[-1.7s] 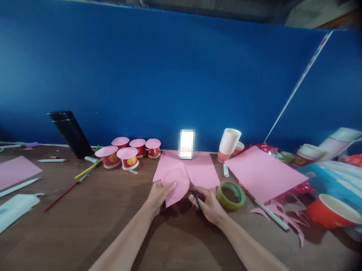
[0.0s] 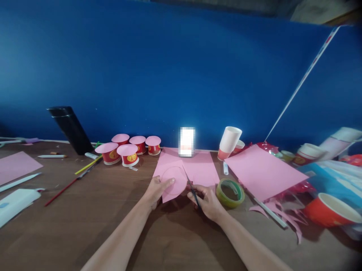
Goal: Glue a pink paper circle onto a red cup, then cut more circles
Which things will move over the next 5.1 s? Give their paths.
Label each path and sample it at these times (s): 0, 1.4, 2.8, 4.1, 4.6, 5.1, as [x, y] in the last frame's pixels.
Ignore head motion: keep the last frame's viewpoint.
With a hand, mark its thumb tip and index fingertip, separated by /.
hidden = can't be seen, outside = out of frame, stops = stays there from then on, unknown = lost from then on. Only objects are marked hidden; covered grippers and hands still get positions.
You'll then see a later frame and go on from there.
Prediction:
pink paper piece with traced circle: [174, 181] [174, 171] [181, 182] stops
black-handled scissors: [192, 189] [193, 189] [207, 182] [206, 183] [209, 180] [209, 179]
left hand: [177, 180]/[176, 176] [172, 179]/[171, 175] [178, 192]/[179, 182] [178, 194]/[180, 183] [178, 193]/[180, 182] [176, 189]/[178, 182]
right hand: [188, 194]/[186, 190] [188, 197]/[188, 191] [200, 185]/[201, 175] [200, 186]/[202, 173] [200, 186]/[203, 174] [206, 185]/[205, 172]

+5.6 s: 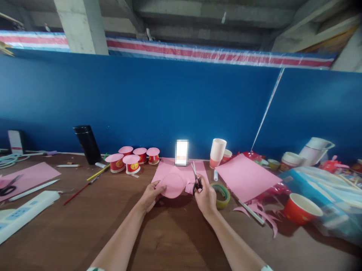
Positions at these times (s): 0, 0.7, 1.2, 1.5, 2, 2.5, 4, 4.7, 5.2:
pink paper piece with traced circle: [173, 184] [169, 179] [169, 177] [170, 178] [173, 173] [172, 171] [174, 171] [177, 173] [178, 174]
black-handled scissors: [197, 179] [204, 176] [206, 177] [206, 179] [195, 186] [191, 185] stops
left hand: [167, 186]/[168, 182] [165, 184]/[165, 181] [164, 183]/[164, 181] [165, 184]/[164, 181] [168, 176]/[166, 177] [169, 178]/[168, 182] [172, 179]/[171, 182] [176, 181]/[175, 181] [177, 181]/[175, 181]
right hand: [199, 187]/[197, 175] [205, 182]/[205, 174] [203, 181]/[206, 171] [201, 180]/[209, 170] [192, 188]/[195, 174] [187, 190]/[187, 181] [184, 189]/[185, 182] stops

